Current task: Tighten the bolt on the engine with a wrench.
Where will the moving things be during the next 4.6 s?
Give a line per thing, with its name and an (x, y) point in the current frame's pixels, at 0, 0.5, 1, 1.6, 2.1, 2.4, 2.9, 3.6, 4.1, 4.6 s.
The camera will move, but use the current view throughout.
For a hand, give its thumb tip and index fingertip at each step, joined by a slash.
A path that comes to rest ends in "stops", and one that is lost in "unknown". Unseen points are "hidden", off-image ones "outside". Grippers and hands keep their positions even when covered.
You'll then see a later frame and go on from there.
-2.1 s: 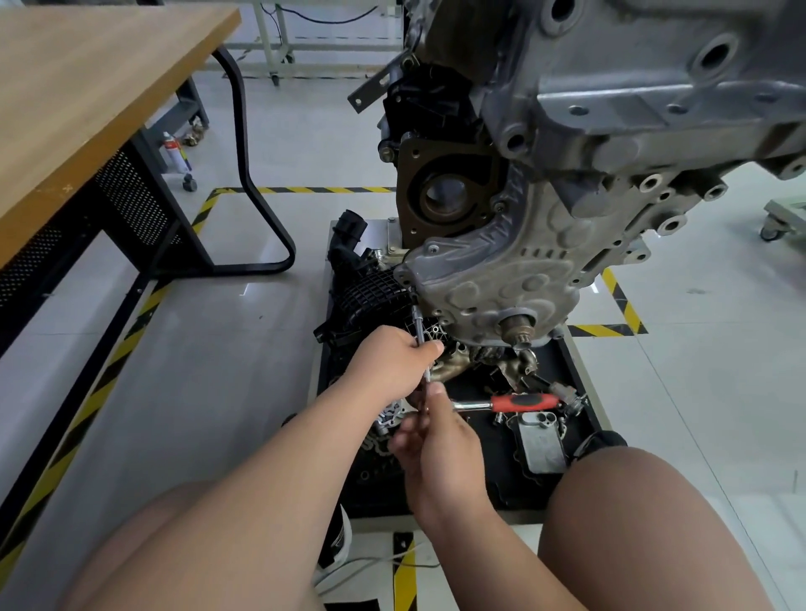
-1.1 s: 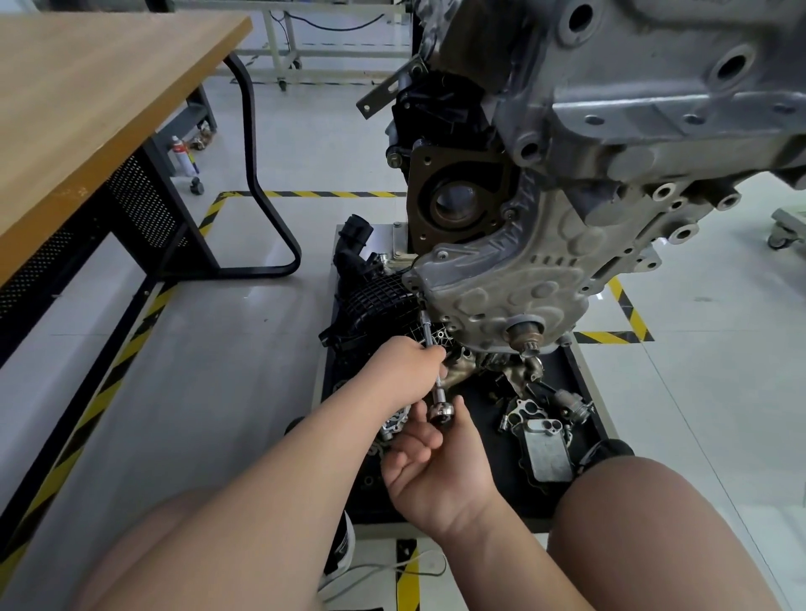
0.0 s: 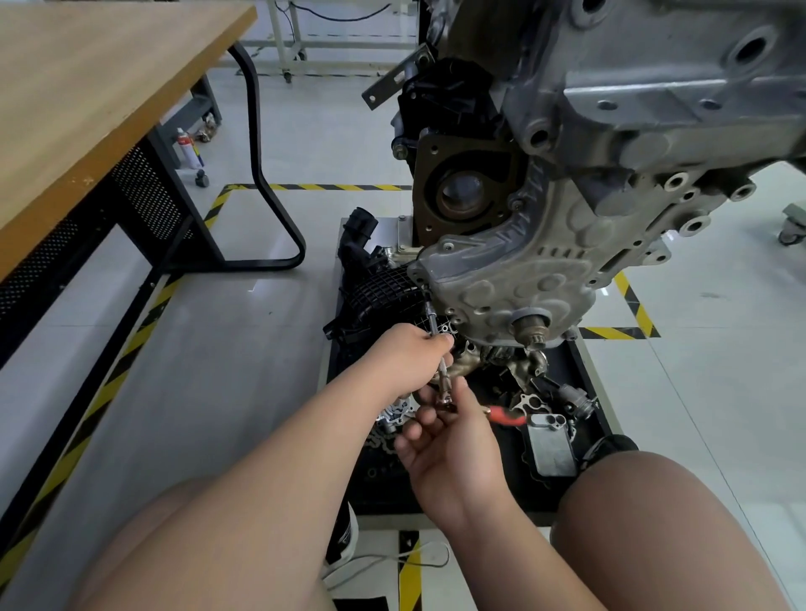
ratchet wrench with red handle and socket extension: (447, 401) (445, 401) (449, 399) (469, 406) (444, 400) (438, 398) (472, 402) (469, 399) (453, 394) (480, 400)
right hand: (449, 373)/(418, 391) (457, 374)/(406, 402) (459, 377)/(415, 395) (435, 377)/(415, 421) (457, 376)/(410, 404) (451, 372)/(402, 412) (430, 374)/(413, 409) (435, 372)/(414, 430) (459, 372)/(434, 407) (448, 369)/(424, 417)

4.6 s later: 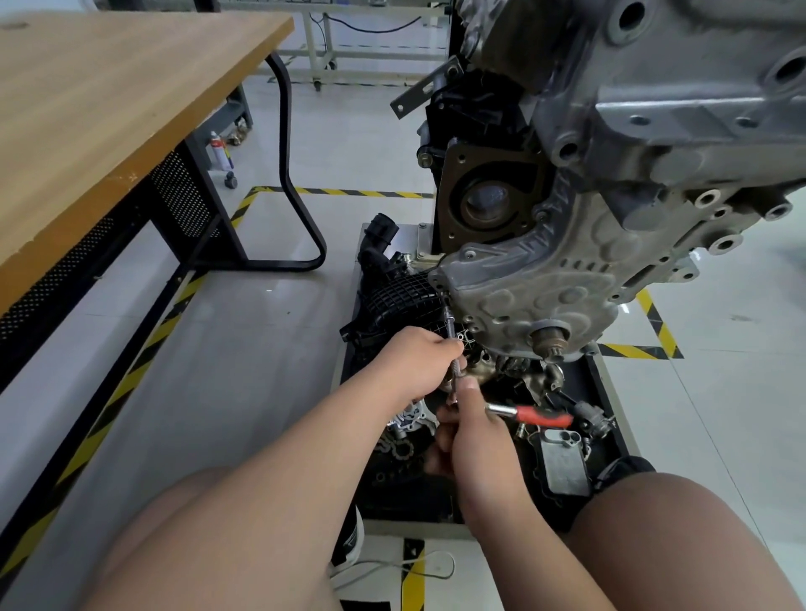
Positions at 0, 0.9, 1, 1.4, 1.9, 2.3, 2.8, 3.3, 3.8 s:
ratchet wrench with red handle and socket extension: (495, 409) (465, 403) (462, 398) (484, 402) (464, 406) (474, 410) (463, 407) (494, 417) (457, 406)
left hand: (457, 337)/(466, 367) (460, 335)/(470, 367) (462, 335)/(473, 363) (463, 343)/(439, 372) (454, 349)/(464, 373) (451, 350)/(430, 374) (449, 357)/(461, 378) (465, 350)/(446, 379) (459, 346)/(464, 371)
right hand: (465, 376)/(438, 423) (473, 376)/(449, 416) (472, 378)/(441, 416) (447, 386)/(448, 421) (478, 382)/(448, 413) (433, 388)/(442, 437) (479, 386)/(449, 412) (468, 380)/(431, 408) (470, 380)/(441, 414)

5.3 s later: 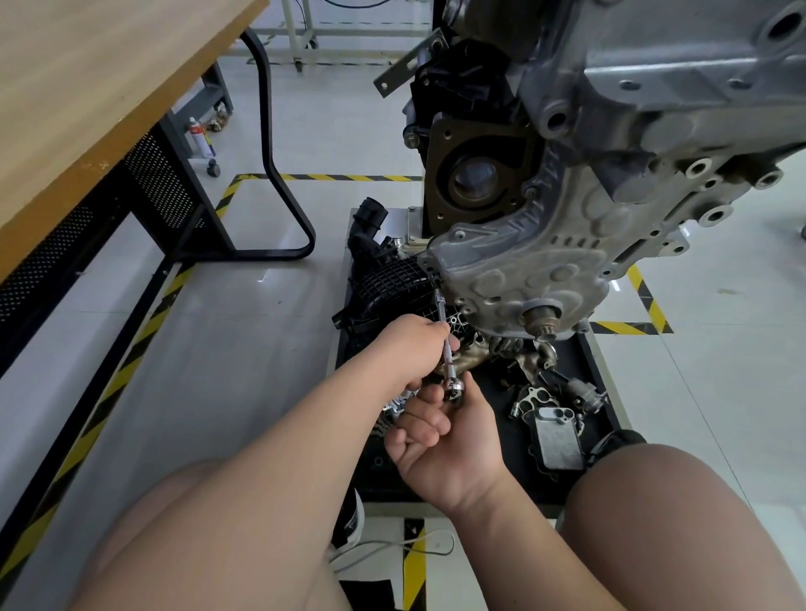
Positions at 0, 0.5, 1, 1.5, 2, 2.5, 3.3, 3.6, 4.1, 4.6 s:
ratchet wrench with red handle and socket extension: (453, 387) (483, 394) (456, 387) (447, 384) (478, 386) (457, 387) (459, 386) (453, 384) (452, 385) (486, 385)
right hand: (463, 367)/(435, 394) (452, 361)/(425, 402) (465, 363)/(433, 395) (460, 361)/(418, 401) (446, 366)/(430, 400) (466, 364)/(440, 393) (472, 364)/(426, 394) (457, 368)/(426, 394) (461, 369)/(421, 395) (456, 366)/(425, 384)

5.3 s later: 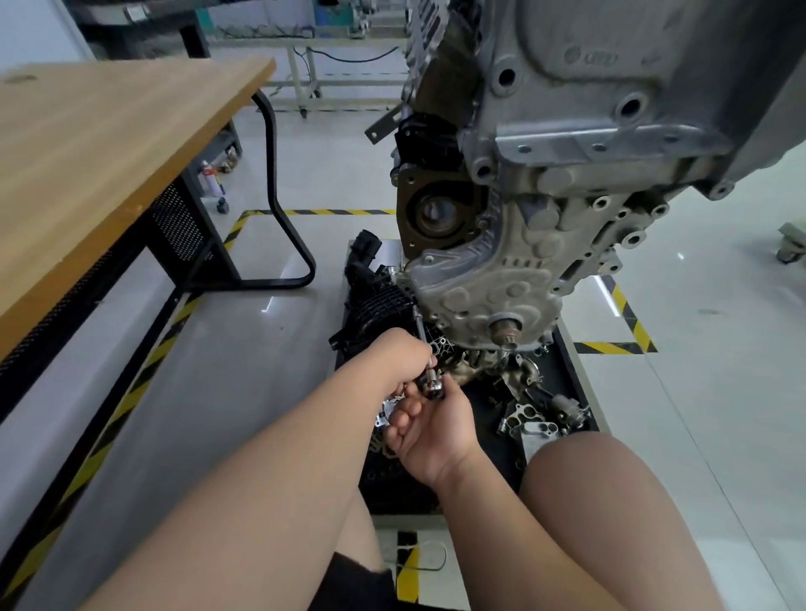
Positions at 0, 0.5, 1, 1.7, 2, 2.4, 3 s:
ratchet wrench with red handle and socket extension: (432, 384) (443, 394) (428, 384) (431, 382) (456, 376) (420, 342) (424, 339)
left hand: (425, 356)/(434, 366) (410, 344)/(420, 366) (422, 339)/(429, 365) (428, 340)/(427, 367) (430, 341)/(421, 367) (420, 339)/(421, 367) (423, 338)/(434, 362)
right hand: (443, 373)/(411, 391) (412, 371)/(390, 405) (435, 369)/(413, 394) (437, 364)/(410, 391) (433, 363)/(423, 391) (425, 370)/(388, 375) (427, 375)/(413, 388)

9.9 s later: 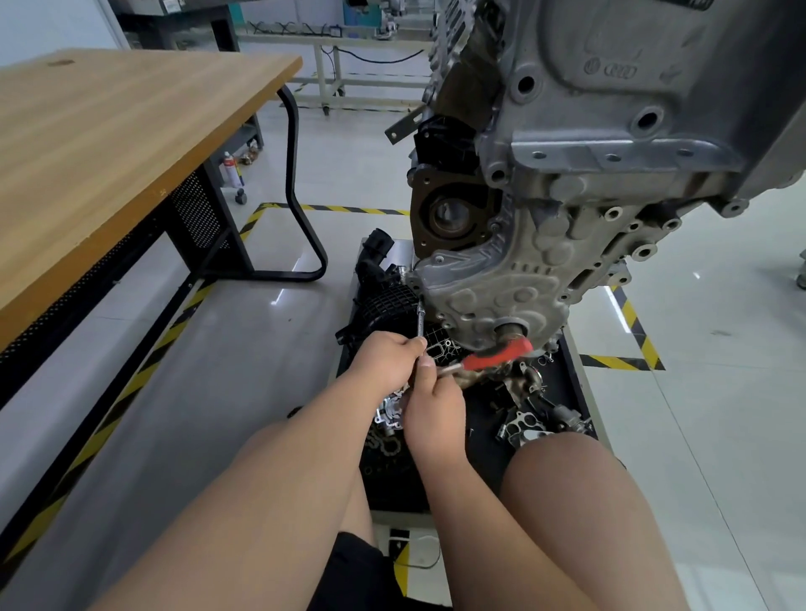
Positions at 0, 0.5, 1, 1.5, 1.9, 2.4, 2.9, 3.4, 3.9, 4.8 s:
ratchet wrench with red handle and socket extension: (447, 369) (457, 376) (451, 379) (607, 401) (685, 409) (652, 424) (588, 418) (581, 418) (588, 410) (586, 412)
right hand: (427, 357)/(404, 382) (438, 360)/(400, 382) (422, 368)/(399, 386) (601, 379)/(605, 422) (682, 392)/(656, 419) (653, 408)/(625, 427) (597, 408)/(572, 417) (588, 409)/(565, 420) (576, 400)/(571, 428) (588, 404)/(579, 405)

